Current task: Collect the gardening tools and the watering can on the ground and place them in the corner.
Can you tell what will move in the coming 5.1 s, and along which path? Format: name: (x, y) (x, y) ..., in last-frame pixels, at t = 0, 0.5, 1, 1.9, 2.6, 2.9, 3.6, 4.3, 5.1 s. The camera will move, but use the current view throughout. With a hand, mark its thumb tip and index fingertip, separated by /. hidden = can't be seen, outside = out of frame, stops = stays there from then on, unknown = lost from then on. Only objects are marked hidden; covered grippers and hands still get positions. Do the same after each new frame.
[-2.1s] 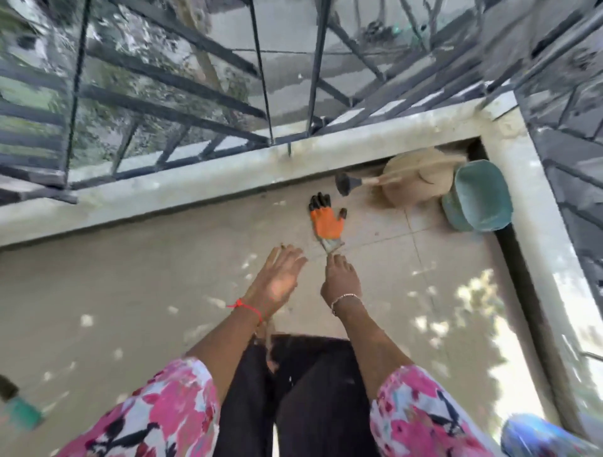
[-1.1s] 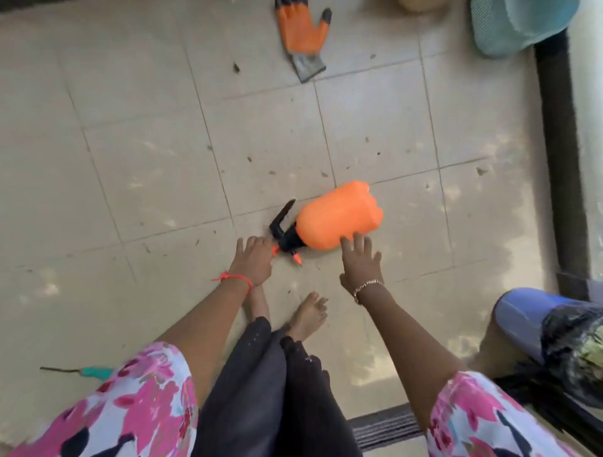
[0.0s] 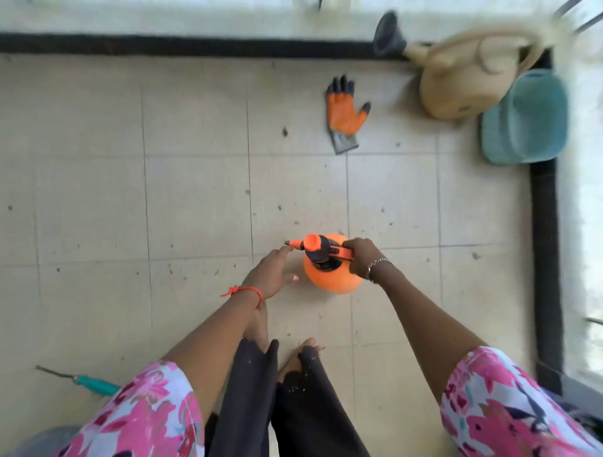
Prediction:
orange pump spray bottle: (330, 261) (398, 156) (475, 129) stops
teal-handled weeder: (80, 381) (80, 381) (80, 381) (80, 381) (80, 381) (80, 381) (80, 381) (80, 381) (36, 371)
left hand: (296, 276)/(294, 246) (436, 165)/(439, 128) (498, 120)/(469, 106) (472, 91)/(441, 96) unknown
right hand: (351, 264)/(338, 255) (447, 172)/(449, 172) (523, 128)/(512, 125) (558, 83)/(548, 57) unknown

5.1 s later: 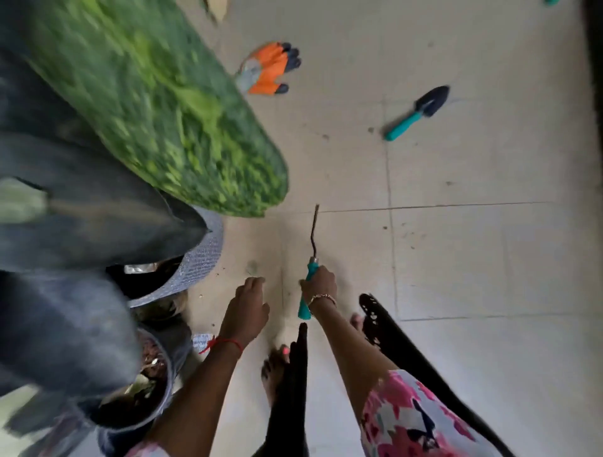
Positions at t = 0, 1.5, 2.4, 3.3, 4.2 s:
teal-handled weeder: (312, 263) hidden outside outside hidden

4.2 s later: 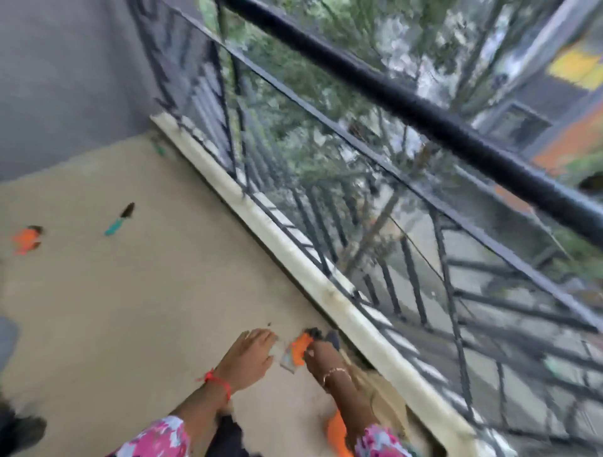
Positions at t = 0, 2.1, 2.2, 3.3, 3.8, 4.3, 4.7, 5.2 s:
teal-handled trowel: (121, 219) (121, 219) (121, 219) (87, 165) (99, 142) (125, 146) (128, 146) (96, 88)
teal-handled three-prong hand rake: (157, 146) (157, 146) (157, 146) (157, 146) (157, 146) (159, 143) (157, 148) (103, 81)
left hand: (269, 368)/(271, 360) (89, 213)/(91, 212) (91, 225)/(92, 221) (82, 159)/(89, 161) (101, 140)/(101, 138) (126, 143)/(123, 145) (130, 143)/(128, 146) (97, 82)/(98, 83)
right hand: (307, 354)/(310, 355) (136, 223)/(140, 230) (140, 238)/(150, 241) (84, 163)/(89, 167) (123, 138)/(127, 141) (155, 146)/(164, 145) (153, 151)/(160, 151) (94, 84)/(96, 87)

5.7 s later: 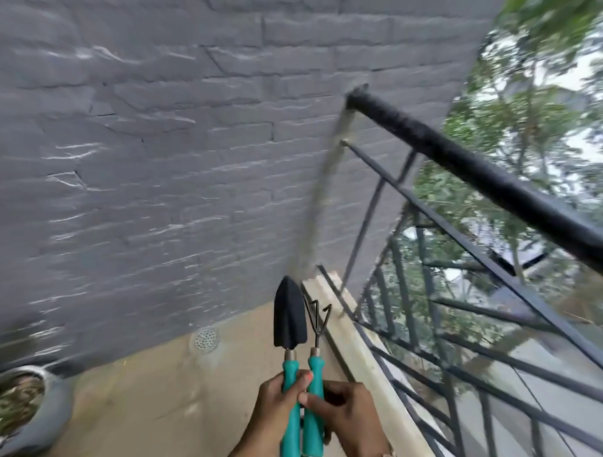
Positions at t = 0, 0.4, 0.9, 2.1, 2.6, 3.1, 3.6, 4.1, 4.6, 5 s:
teal-handled trowel: (290, 356) outside hidden hidden hidden hidden hidden hidden hidden hidden
teal-handled three-prong hand rake: (316, 360) outside hidden hidden hidden hidden hidden hidden hidden hidden
left hand: (310, 379)/(313, 386) outside unknown
right hand: (295, 401)/(300, 404) outside unknown

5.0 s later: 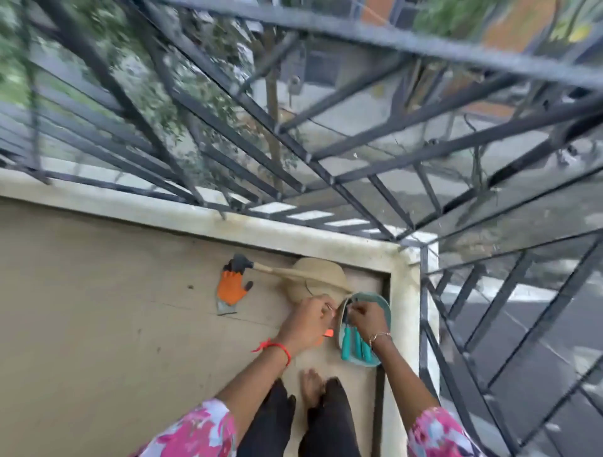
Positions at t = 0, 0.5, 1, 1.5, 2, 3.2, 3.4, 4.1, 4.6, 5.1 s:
left hand: (327, 310)/(335, 309) (151, 398)/(169, 384) outside outside outside outside outside unknown
right hand: (353, 317)/(347, 320) (211, 355)/(212, 355) outside/(26, 449) outside outside outside outside outside outside outside

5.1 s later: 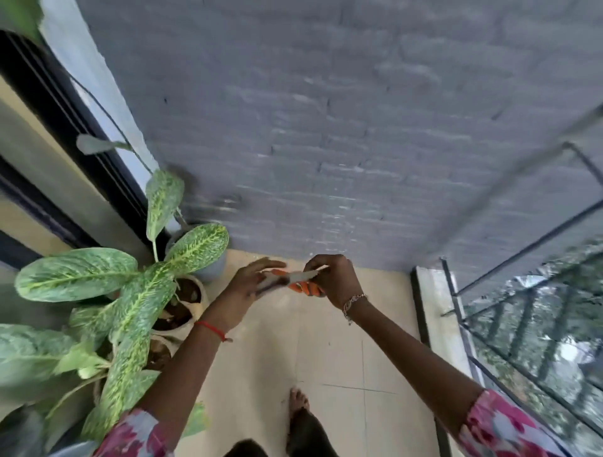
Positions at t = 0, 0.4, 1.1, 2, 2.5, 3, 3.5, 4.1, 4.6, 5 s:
orange gardening glove with black fingertips: (297, 282) (347, 452) hidden hidden hidden outside outside hidden hidden hidden
left hand: (277, 288)/(283, 268) (321, 387)/(362, 411) unknown
right hand: (312, 282)/(303, 279) outside unknown

